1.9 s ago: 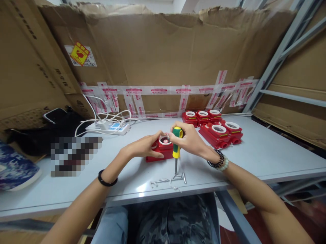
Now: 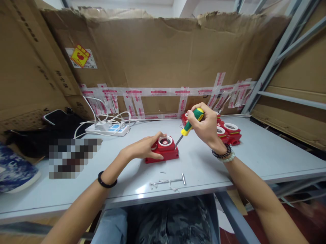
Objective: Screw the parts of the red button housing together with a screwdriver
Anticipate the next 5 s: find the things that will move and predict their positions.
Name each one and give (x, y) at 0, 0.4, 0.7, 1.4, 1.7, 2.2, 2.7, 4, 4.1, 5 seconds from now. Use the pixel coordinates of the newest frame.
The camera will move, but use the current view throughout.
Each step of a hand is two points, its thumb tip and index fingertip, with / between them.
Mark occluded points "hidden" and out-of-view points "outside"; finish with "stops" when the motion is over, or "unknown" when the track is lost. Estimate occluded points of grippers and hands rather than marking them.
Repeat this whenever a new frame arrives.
green and yellow screwdriver: (188, 125) (187, 127) (187, 127) (178, 126) (178, 127) (175, 127) (176, 127) (177, 128) (178, 128) (179, 130)
right hand: (189, 111)/(191, 114) (186, 114)/(189, 116) (186, 115)/(189, 116) (174, 119)/(172, 109) (176, 121)/(168, 107) (175, 124)/(168, 109) (174, 126)/(168, 108) (174, 129)/(169, 112) (170, 128)/(172, 113) (178, 133)/(169, 115)

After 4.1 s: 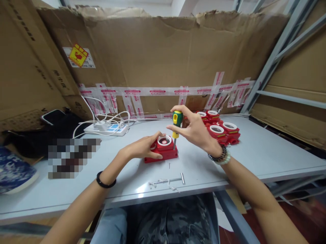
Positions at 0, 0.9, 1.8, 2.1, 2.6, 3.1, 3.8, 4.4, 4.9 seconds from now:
green and yellow screwdriver: (176, 127) (177, 129) (172, 137) (172, 138) (173, 138) (183, 131) (186, 127) (182, 128) (179, 128)
small silver screw: (169, 165) (169, 165) (169, 165) (169, 165) (170, 165) (169, 158) (166, 153) (164, 152) (163, 154)
left hand: (162, 158)/(165, 140) (163, 157)/(165, 140) (163, 156)/(162, 141) (163, 155)/(161, 142) (163, 155)/(162, 141) (163, 143)/(168, 126) (163, 136)/(166, 131) (161, 155)/(164, 133) (161, 156)/(164, 133)
right hand: (169, 128)/(170, 113) (176, 133)/(167, 115) (166, 134)/(172, 128) (166, 135)/(170, 130) (166, 135)/(171, 130) (177, 125)/(184, 119) (182, 117)/(190, 112) (177, 120)/(184, 114) (173, 123)/(179, 117)

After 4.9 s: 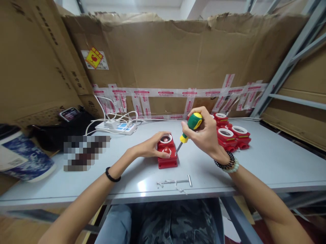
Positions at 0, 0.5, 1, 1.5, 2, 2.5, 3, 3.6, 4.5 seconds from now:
green and yellow screwdriver: (189, 130) (183, 131) (177, 131) (178, 132) (181, 133) (180, 132) (180, 132) (180, 133) (183, 133)
right hand: (183, 124)/(189, 119) (176, 127)/(180, 119) (173, 128)/(171, 112) (172, 131)/(171, 116) (171, 133)/(172, 116) (172, 132)/(172, 116) (174, 130)/(173, 116) (178, 127)/(173, 115) (176, 127)/(177, 118)

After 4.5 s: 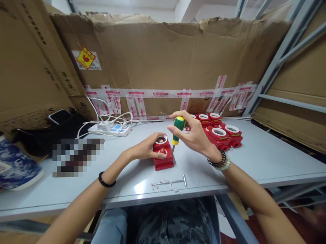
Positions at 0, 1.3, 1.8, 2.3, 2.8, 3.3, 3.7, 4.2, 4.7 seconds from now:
green and yellow screwdriver: (177, 133) (179, 124) (174, 145) (169, 152) (185, 136) (196, 127) (194, 128) (192, 129) (187, 130)
small silver screw: hidden hidden hidden (162, 178) (168, 163) (179, 150) (180, 153) (180, 153) hidden
left hand: (166, 156)/(168, 136) (163, 157)/(159, 143) (164, 158)/(167, 143) (161, 161)/(166, 144) stops
right hand: (170, 128)/(171, 119) (174, 120)/(182, 115) (170, 139)/(174, 132) (164, 147)/(167, 140) (181, 128)/(186, 122) (192, 119)/(197, 114) (191, 119)/(196, 114) (188, 124)/(192, 117) (185, 125)/(180, 112)

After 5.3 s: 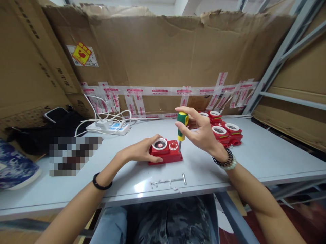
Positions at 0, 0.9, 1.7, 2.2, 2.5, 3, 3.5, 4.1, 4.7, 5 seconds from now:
green and yellow screwdriver: (181, 129) (187, 129) (186, 129) (182, 129) (184, 129) (183, 129) (187, 130) (187, 129) (191, 130) (200, 125)
right hand: (178, 124)/(176, 111) (181, 124)/(183, 117) (183, 127)/(181, 114) (182, 125)/(176, 111) (180, 122)/(178, 111) (182, 127)/(179, 114) (179, 116)/(188, 120) (179, 121)/(183, 118) (187, 114)/(190, 116) (198, 109)/(201, 114)

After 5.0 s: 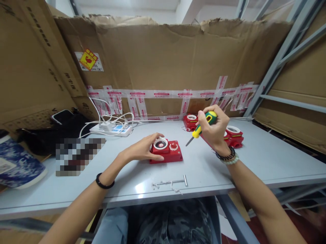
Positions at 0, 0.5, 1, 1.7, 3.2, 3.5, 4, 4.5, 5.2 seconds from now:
green and yellow screwdriver: (201, 127) (195, 132) (190, 134) (186, 137) (198, 131) (197, 131) (198, 130) (199, 129) (195, 127)
red button housing with white ring: (166, 151) (163, 146) (159, 145) (159, 150) (161, 153) stops
metal T-handle wrench with white string: (174, 182) (174, 182) (174, 182) (174, 182) (174, 176) (176, 172) stops
left hand: (163, 159)/(165, 139) (164, 138)/(158, 127) (155, 139)/(156, 125) (162, 158)/(167, 139) (169, 149)/(164, 150) (171, 148)/(164, 149) (170, 147)/(162, 149) (169, 144)/(163, 148) (166, 142)/(165, 133)
right hand: (199, 112)/(202, 117) (189, 121)/(193, 124) (184, 126)/(186, 127) (180, 131)/(182, 129) (202, 113)/(206, 115) (205, 113)/(208, 116) (208, 112)/(211, 116) (210, 113)/(214, 116) (203, 112)/(206, 115)

